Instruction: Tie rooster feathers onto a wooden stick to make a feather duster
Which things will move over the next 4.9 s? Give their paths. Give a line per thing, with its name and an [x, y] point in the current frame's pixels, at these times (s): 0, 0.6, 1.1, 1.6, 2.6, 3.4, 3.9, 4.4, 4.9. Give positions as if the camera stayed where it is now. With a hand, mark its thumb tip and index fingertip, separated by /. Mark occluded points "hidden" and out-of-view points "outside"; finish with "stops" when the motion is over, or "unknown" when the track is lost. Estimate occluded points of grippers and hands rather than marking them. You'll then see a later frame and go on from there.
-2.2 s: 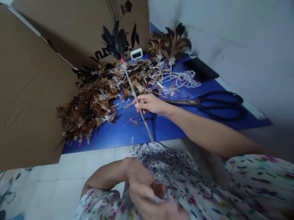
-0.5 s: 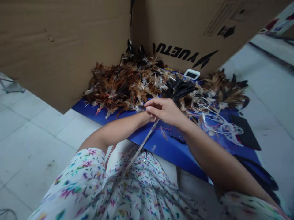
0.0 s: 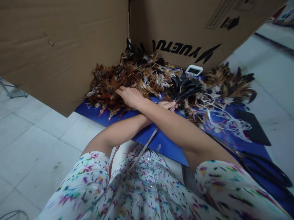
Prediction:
wooden stick with black feather head: [158, 127] [163, 119] [161, 119] [161, 120] [162, 127] [159, 123] [161, 119] stops
black feather tuft: hidden [151, 76] [156, 82] [152, 82] [157, 78] stops
brown feather tuft: hidden hidden hidden hidden [142, 95] [199, 89] [192, 95] [188, 97] [194, 99]
left hand: [175, 102]/[176, 107] [173, 104]/[176, 107] [173, 105]/[174, 109] [174, 104]/[175, 108] [173, 110]/[178, 112] [173, 101]/[178, 107] [173, 102]/[177, 104] [177, 103]/[178, 106] [172, 102]/[177, 104]
right hand: [124, 95]/[117, 94] [148, 77]/[147, 75] [160, 87]/[158, 80] [158, 87]/[159, 81] [144, 105]/[144, 104] [187, 95]/[190, 98] [181, 103]/[184, 105] [175, 106]/[182, 108] [182, 102]/[183, 100]

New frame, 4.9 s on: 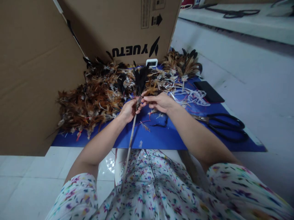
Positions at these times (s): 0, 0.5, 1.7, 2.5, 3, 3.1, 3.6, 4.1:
wooden stick with black feather head: [135, 120] [135, 120] [136, 120] [134, 122] [135, 124] [135, 125] [138, 127] [138, 125]
brown feather tuft: [149, 92] [145, 93] [148, 94] [146, 95] [146, 95] [144, 99] [147, 99] hidden
left hand: [138, 101]/[142, 101] [139, 102]/[141, 102] [143, 104]/[144, 103] [143, 104]/[143, 103] [143, 105]/[142, 104] [143, 105]/[142, 105] [145, 108]/[145, 107] [146, 109]/[145, 108]
right hand: [142, 99]/[143, 97] [139, 99]/[143, 104] [137, 97]/[144, 101] [135, 99]/[144, 102] [141, 97]/[146, 98] [143, 95]/[146, 93] [114, 110]/[117, 105] [115, 100]/[116, 102]

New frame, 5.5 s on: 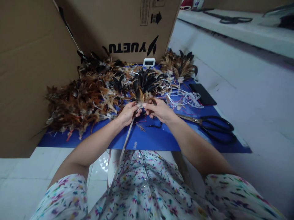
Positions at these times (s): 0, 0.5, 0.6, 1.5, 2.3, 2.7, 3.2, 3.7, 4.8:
wooden stick with black feather head: [132, 122] [132, 122] [132, 122] [136, 122] [135, 123] [135, 126] [139, 121] [140, 121] [138, 125]
light brown feather tuft: [149, 100] [156, 96] [159, 95] [154, 100] stops
left hand: [142, 108]/[142, 106] [141, 105]/[142, 107] [140, 105]/[142, 107] [147, 109]/[148, 110] [148, 111]/[146, 112] [149, 112]/[147, 113] [142, 106]/[152, 113] [144, 107]/[152, 113] [146, 108]/[146, 112]
right hand: [141, 106]/[146, 106] [145, 101]/[151, 103] [148, 100]/[153, 102] [147, 107]/[148, 109] [144, 103]/[145, 107] [144, 102]/[146, 106] [145, 102]/[148, 107] stops

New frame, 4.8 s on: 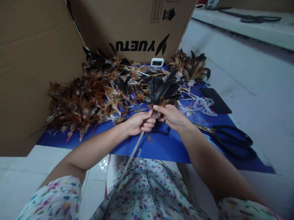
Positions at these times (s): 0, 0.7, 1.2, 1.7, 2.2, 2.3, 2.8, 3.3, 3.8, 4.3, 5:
slender brown feather tuft: hidden hidden [127, 97] [137, 88] [177, 100] [175, 97] [168, 100] [160, 102] [160, 103] [158, 102] hidden
left hand: [154, 112]/[153, 116] [152, 113]/[149, 116] [152, 113]/[148, 117] [152, 111]/[148, 115] [150, 111]/[147, 114] [151, 111]/[149, 115] [151, 111]/[153, 114] [152, 112]/[156, 115] [153, 110]/[157, 118] [155, 114]/[154, 119] [154, 114]/[152, 119]
right hand: [152, 107]/[155, 112] [136, 95]/[134, 96] [129, 102]/[131, 101] [134, 91]/[132, 81] [165, 98]/[166, 93] [162, 99]/[163, 97] [157, 102]/[160, 107] [151, 106]/[156, 112] [151, 108]/[157, 113] [153, 106]/[158, 109] [134, 112]/[135, 112]

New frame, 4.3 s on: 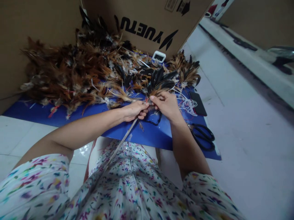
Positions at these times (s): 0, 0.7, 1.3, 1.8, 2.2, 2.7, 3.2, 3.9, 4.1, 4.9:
golden brown feather tuft: [121, 94] [121, 96] [148, 74] [146, 84] [144, 85] [142, 88] [145, 83] hidden hidden hidden
left hand: [151, 104]/[150, 109] [149, 105]/[147, 108] [149, 104]/[147, 108] [149, 105]/[148, 108] [149, 105]/[147, 108] [148, 104]/[146, 108] [150, 97]/[145, 103] [152, 97]/[144, 102] [150, 97]/[144, 103] [151, 102]/[146, 105]
right hand: [151, 96]/[154, 100] [130, 100]/[131, 100] [142, 83]/[149, 86] [143, 94]/[147, 94] [142, 94]/[146, 95] [144, 95]/[145, 97] [163, 92]/[162, 92] [143, 90]/[141, 92] [143, 91]/[143, 94] [144, 98]/[147, 98]

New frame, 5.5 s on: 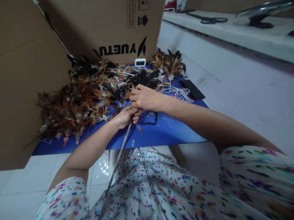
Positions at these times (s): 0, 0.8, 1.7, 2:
wooden stick with black feather head: [130, 124] [132, 114] [137, 117] [138, 116]
right hand: [133, 108]/[136, 106] [131, 106]/[130, 106] [132, 101]/[135, 108] [134, 104]/[131, 108]

